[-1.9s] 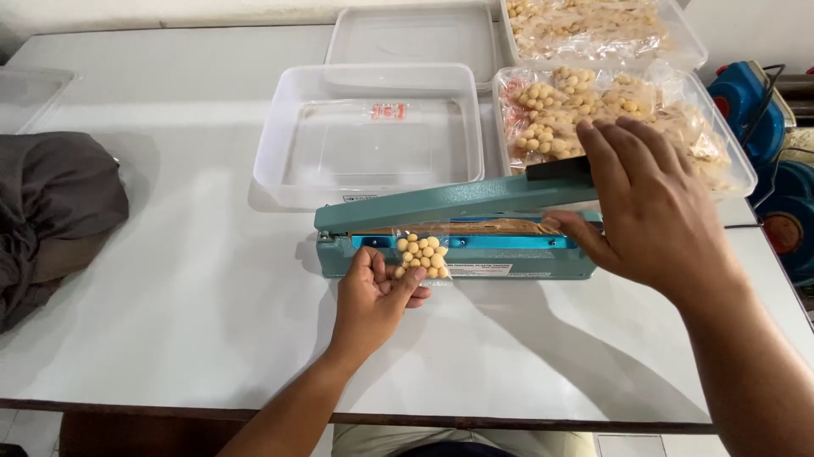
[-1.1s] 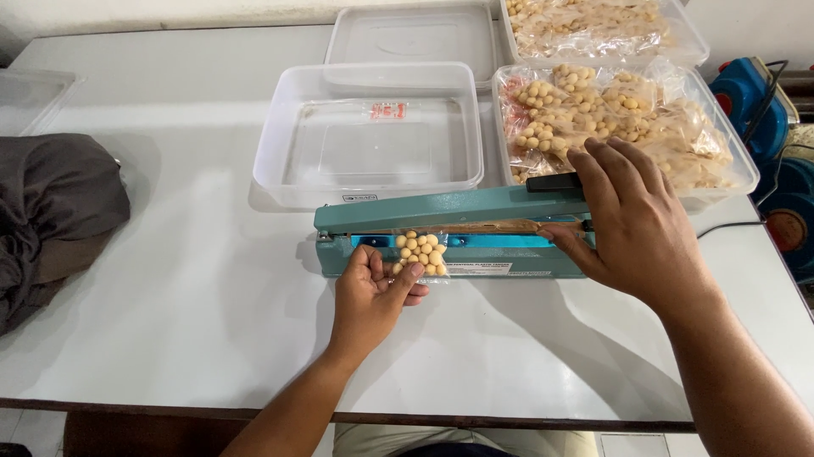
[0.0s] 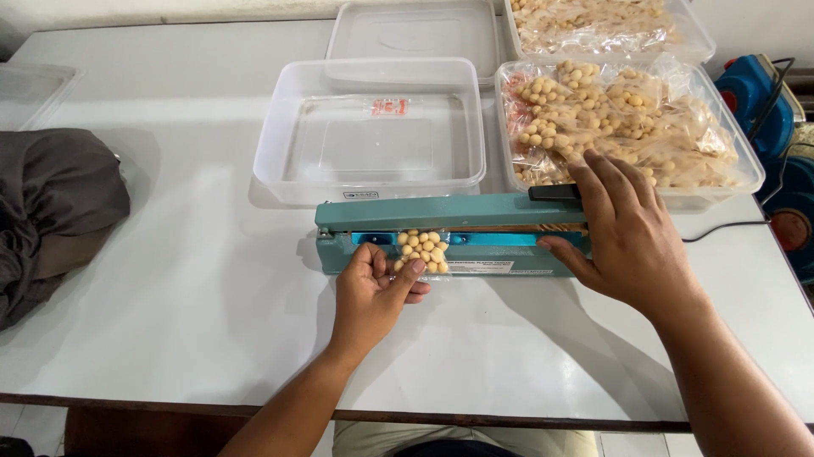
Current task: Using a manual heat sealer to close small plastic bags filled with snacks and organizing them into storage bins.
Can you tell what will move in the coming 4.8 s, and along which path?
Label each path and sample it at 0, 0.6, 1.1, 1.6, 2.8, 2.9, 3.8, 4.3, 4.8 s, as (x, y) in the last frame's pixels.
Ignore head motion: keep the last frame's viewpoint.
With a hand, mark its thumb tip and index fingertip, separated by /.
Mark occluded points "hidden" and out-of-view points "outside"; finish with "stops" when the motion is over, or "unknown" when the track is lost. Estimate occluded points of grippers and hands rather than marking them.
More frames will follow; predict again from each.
left hand: (418, 264)/(382, 275) (417, 262)/(382, 274) (416, 268)/(380, 241) (451, 297)/(412, 209) (446, 309)/(418, 211) (447, 309)/(419, 209) (451, 314)/(419, 208) stops
right hand: (541, 241)/(576, 162) (540, 246)/(573, 174) (527, 256)/(572, 176) (522, 265)/(575, 173) (512, 284)/(552, 182) (510, 284)/(553, 182) (500, 284)/(561, 185) stops

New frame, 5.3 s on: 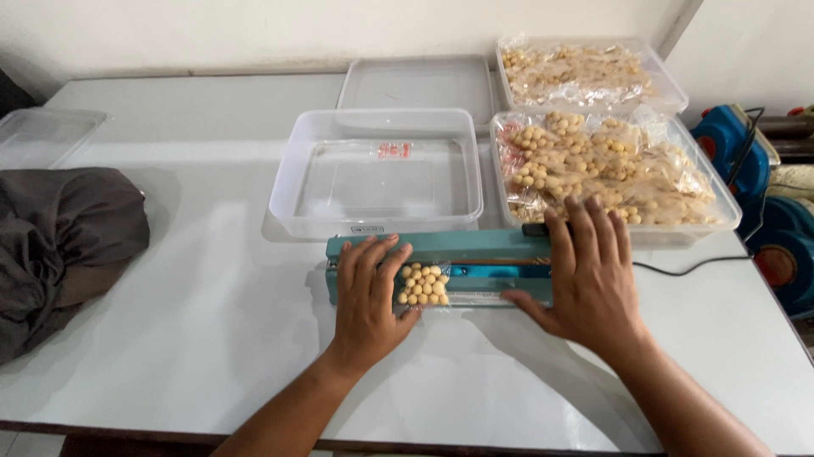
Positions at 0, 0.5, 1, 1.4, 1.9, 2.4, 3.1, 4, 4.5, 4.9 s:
teal heat sealer with lever: (466, 264) (467, 254) (469, 246) stops
small clear bag of round snacks: (424, 283) (425, 283) (422, 282) (424, 278) (422, 272) (413, 269) (406, 273) (434, 298) stops
left hand: (420, 298)/(406, 252) (413, 291)/(423, 293) (420, 307)/(377, 330) (407, 295)/(385, 327) (399, 282)/(404, 316) (386, 275)/(401, 304) (388, 286)/(393, 318) (432, 330)/(418, 306) (429, 324)/(418, 305) (431, 327)/(413, 310)
right hand: (503, 293)/(554, 213) (502, 254)/(550, 179) (484, 307)/(493, 291) (432, 290)/(423, 310) (423, 272)/(418, 304) (418, 275)/(421, 305) (400, 293)/(427, 326) (439, 324)/(444, 315) (444, 324)/(449, 308) (450, 322)/(450, 309)

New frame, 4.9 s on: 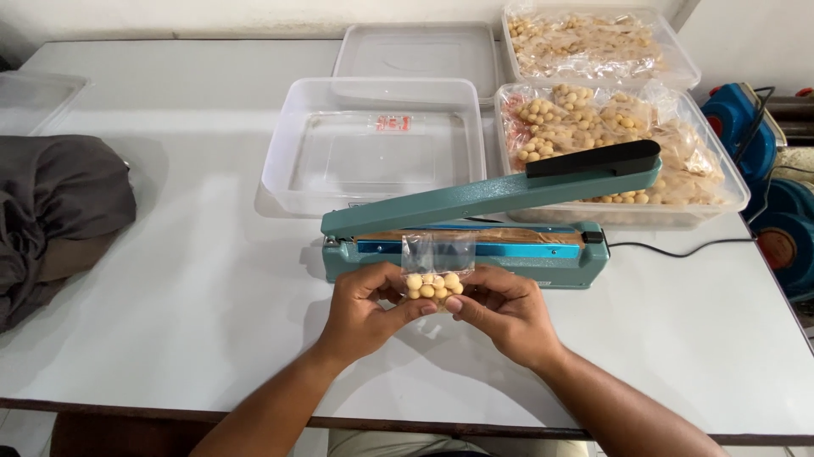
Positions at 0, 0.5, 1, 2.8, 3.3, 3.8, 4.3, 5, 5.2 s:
small clear bag of round snacks: (435, 278) (430, 277) (424, 284) (325, 93) (324, 112) (327, 103) stops
left hand: (433, 307)/(415, 289) (438, 312)/(420, 284) (423, 308)/(416, 282) (314, 78)/(316, 87) (314, 84)/(313, 84) (309, 71)/(316, 74) (342, 84)/(334, 45) (467, 356)/(476, 333) (461, 346)/(468, 327)
right hand: (453, 302)/(453, 289) (449, 297)/(449, 283) (440, 317)/(452, 296) (459, 336)/(452, 326) unknown

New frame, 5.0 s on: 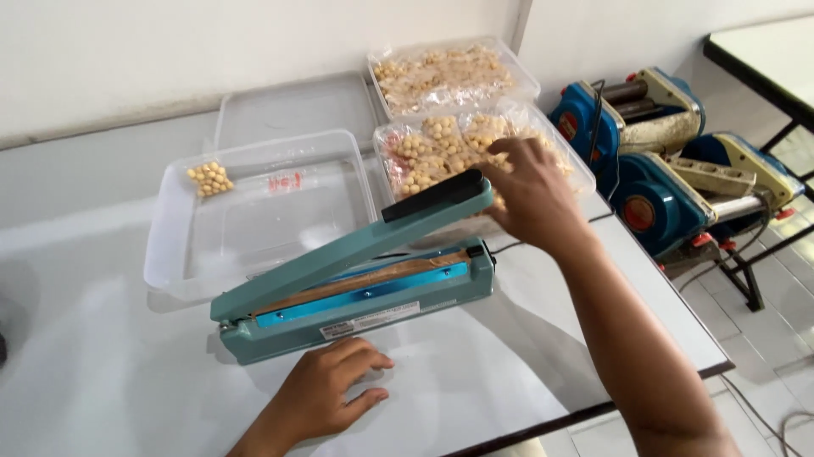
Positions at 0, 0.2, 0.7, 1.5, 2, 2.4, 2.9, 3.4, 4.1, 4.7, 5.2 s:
small clear bag of round snacks: hidden hidden (482, 137) (485, 120) (543, 158) (409, 386) (361, 344) (376, 350) (375, 326) (372, 319) (365, 330)
left hand: (386, 394)/(390, 368) (379, 386)/(382, 365) (389, 385)/(389, 370) (397, 391)/(387, 371) (392, 385)/(390, 353) (435, 438)/(438, 355) (383, 362)/(369, 316) (397, 372)/(387, 334) (390, 361)/(371, 314) (385, 355)/(365, 305) (386, 354)/(365, 313)
right hand: (488, 205)/(475, 164) (467, 206)/(462, 167) (485, 122)/(477, 106) (500, 65)/(476, 67) (558, 99)/(543, 104) (414, 330)/(398, 340) (392, 373)/(383, 314) (409, 330)/(412, 318) (399, 327)/(401, 312) (393, 346)/(393, 309) (389, 356)/(386, 312)

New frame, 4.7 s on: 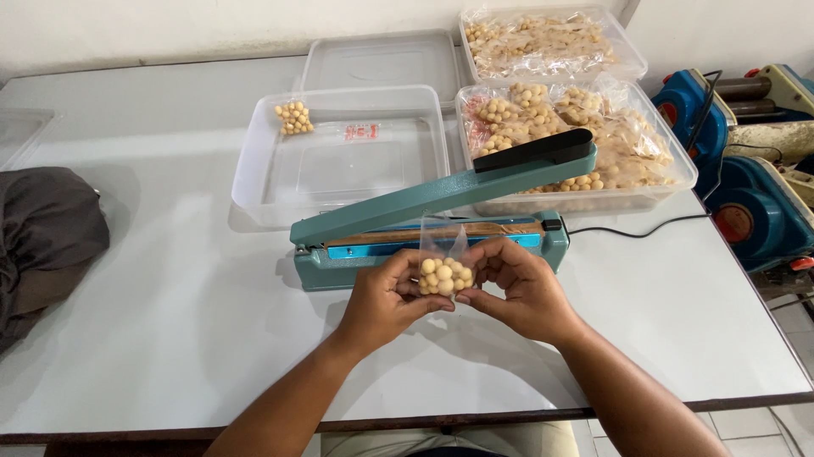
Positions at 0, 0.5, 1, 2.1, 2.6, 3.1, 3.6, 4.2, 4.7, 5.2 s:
small clear bag of round snacks: (444, 268) (435, 276) (438, 281) (444, 290) (445, 282) (445, 275) (444, 275) (439, 276) (444, 273) (446, 275)
left hand: (451, 303)/(438, 254) (454, 303)/(438, 261) (436, 279)/(437, 264) (440, 279)/(441, 272) (427, 266)/(426, 262) (415, 260)/(425, 262) (414, 257)/(413, 254) (422, 266)/(419, 250) (421, 273)/(424, 252) (419, 272)/(418, 237)
right hand: (459, 298)/(465, 263) (453, 306)/(458, 263) (456, 298)/(461, 274) (443, 303)/(452, 272) (467, 270)/(471, 265) (474, 262)/(471, 265) (471, 260)/(485, 249) (465, 268)/(470, 249) (467, 273)/(469, 248) (473, 273)/(475, 239)

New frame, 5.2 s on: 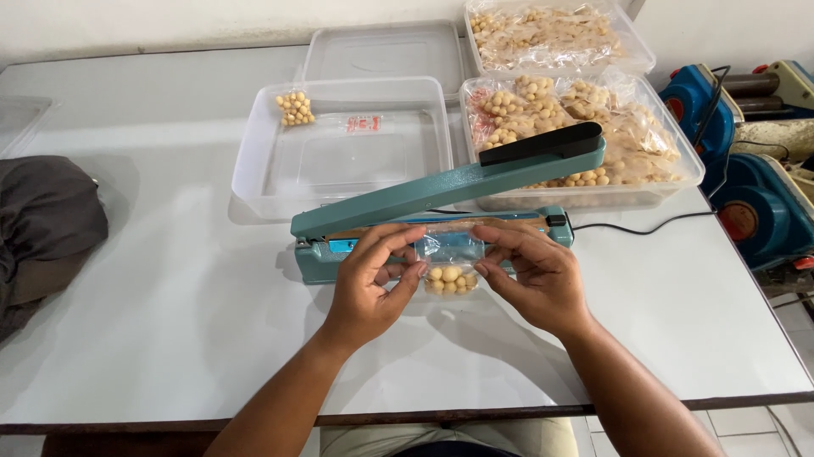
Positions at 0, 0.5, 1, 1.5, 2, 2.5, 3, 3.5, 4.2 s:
left hand: (423, 267)/(422, 231) (429, 276)/(401, 232) (447, 285)/(452, 275) (456, 288)/(454, 272) (444, 275)/(445, 259) (430, 266)/(430, 261) (420, 261)/(425, 253) (423, 261)/(428, 260) (417, 256)/(423, 258)
right hand: (477, 268)/(480, 234) (479, 272)/(481, 238) (480, 279)/(487, 247) (457, 297)/(467, 245) (463, 277)/(467, 263) (472, 261)/(471, 257) (473, 260)/(466, 258) (474, 256)/(468, 252) (472, 256)/(466, 251)

